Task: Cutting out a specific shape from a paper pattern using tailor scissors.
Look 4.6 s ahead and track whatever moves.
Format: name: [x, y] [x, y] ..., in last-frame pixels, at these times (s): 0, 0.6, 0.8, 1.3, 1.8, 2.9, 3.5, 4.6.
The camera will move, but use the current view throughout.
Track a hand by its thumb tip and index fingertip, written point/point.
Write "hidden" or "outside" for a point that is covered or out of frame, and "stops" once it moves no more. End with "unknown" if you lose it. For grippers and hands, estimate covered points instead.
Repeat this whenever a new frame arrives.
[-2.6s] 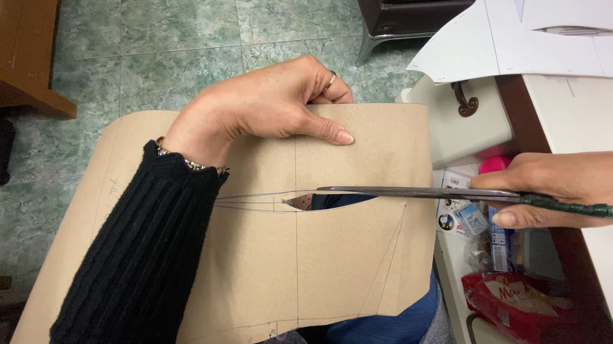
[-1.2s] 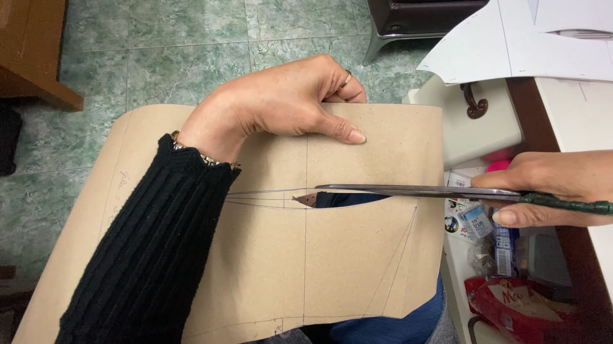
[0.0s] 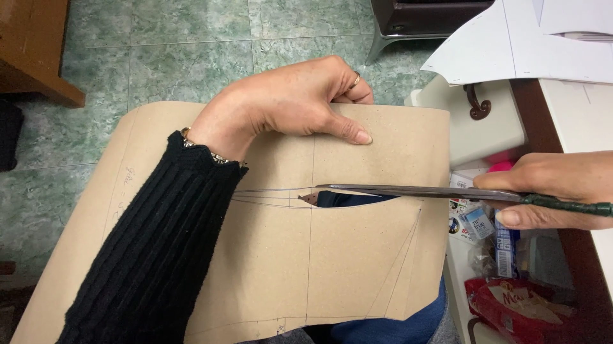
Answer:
green-handled tailor scissors: [469, 193] [466, 192] [466, 192] [466, 192] [466, 191] [458, 188] stops
left hand: [367, 143]/[349, 135] [370, 141]/[347, 132] [371, 142]/[349, 132] [370, 143]/[351, 134] [369, 145]/[348, 133] [370, 145]/[356, 137] [371, 147]/[357, 139] [372, 150]/[367, 141]
right hand: [499, 220]/[511, 219] [496, 214]/[507, 218] [502, 216]/[506, 220] [494, 219]/[509, 222] [496, 220]/[503, 221] [483, 215]/[495, 217] [484, 215]/[484, 217] [478, 213]/[484, 210]

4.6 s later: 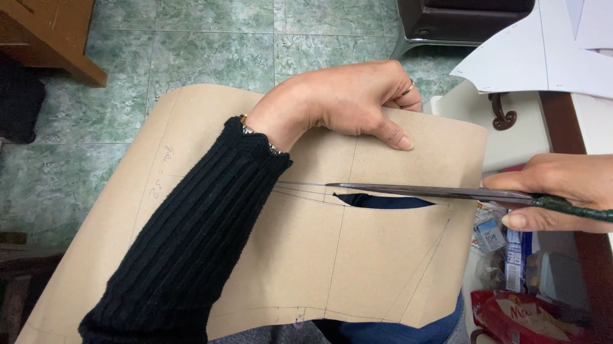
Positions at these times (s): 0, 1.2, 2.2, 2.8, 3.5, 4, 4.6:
brown paper pattern: [289, 218] [272, 219] [276, 215] [278, 214] stops
green-handled tailor scissors: [479, 194] [467, 205] [470, 204] [471, 203] [455, 203] stops
left hand: [406, 149]/[401, 139] [357, 140]/[343, 130] [364, 138]/[347, 128] [365, 138]/[350, 128] [368, 140]/[353, 130] stops
right hand: [504, 222]/[509, 220] [489, 232]/[465, 239] [493, 231]/[473, 235] [492, 231]/[490, 233] [478, 229]/[465, 236] [474, 229]/[468, 238] [474, 230]/[473, 237]

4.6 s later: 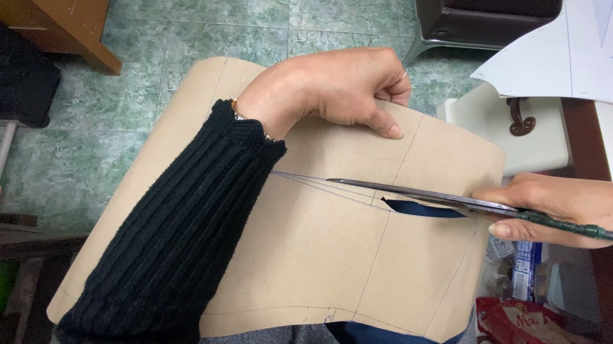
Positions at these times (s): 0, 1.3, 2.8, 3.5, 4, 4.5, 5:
green-handled tailor scissors: [475, 204] [462, 200] [457, 196] [458, 197] [459, 196] [446, 194] [447, 193]
left hand: [393, 136]/[378, 124] [343, 113]/[327, 113] [346, 113]/[324, 106] [346, 113]/[329, 109] [344, 113]/[322, 106] [346, 114]/[332, 110] [349, 114]/[328, 108]
right hand: [495, 231]/[491, 239] [479, 226]/[474, 237] [484, 224]/[487, 236] [478, 222]/[496, 232] [480, 222]/[498, 227] [463, 220]/[475, 232] [463, 221]/[470, 235]

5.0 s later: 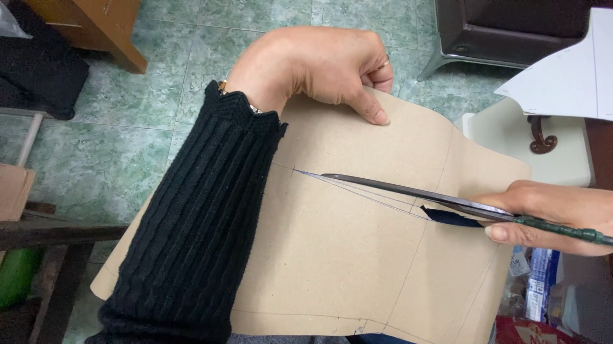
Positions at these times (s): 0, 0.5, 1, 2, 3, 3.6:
brown paper pattern: [326, 208] [327, 210] [328, 209] [327, 210] [326, 233] [352, 250]
green-handled tailor scissors: [470, 205] [457, 202] [457, 204] [448, 202] [526, 241] [546, 253]
left hand: [380, 122]/[360, 115] [383, 122]/[365, 118] [382, 122]/[363, 116] [383, 123]/[361, 117] [377, 147]/[398, 112] outside/[362, 336]
right hand: [487, 233]/[492, 248] [477, 229]/[488, 239] [475, 230]/[491, 238] [461, 228]/[485, 232] [525, 268]/[545, 274] [541, 270]/[539, 288]

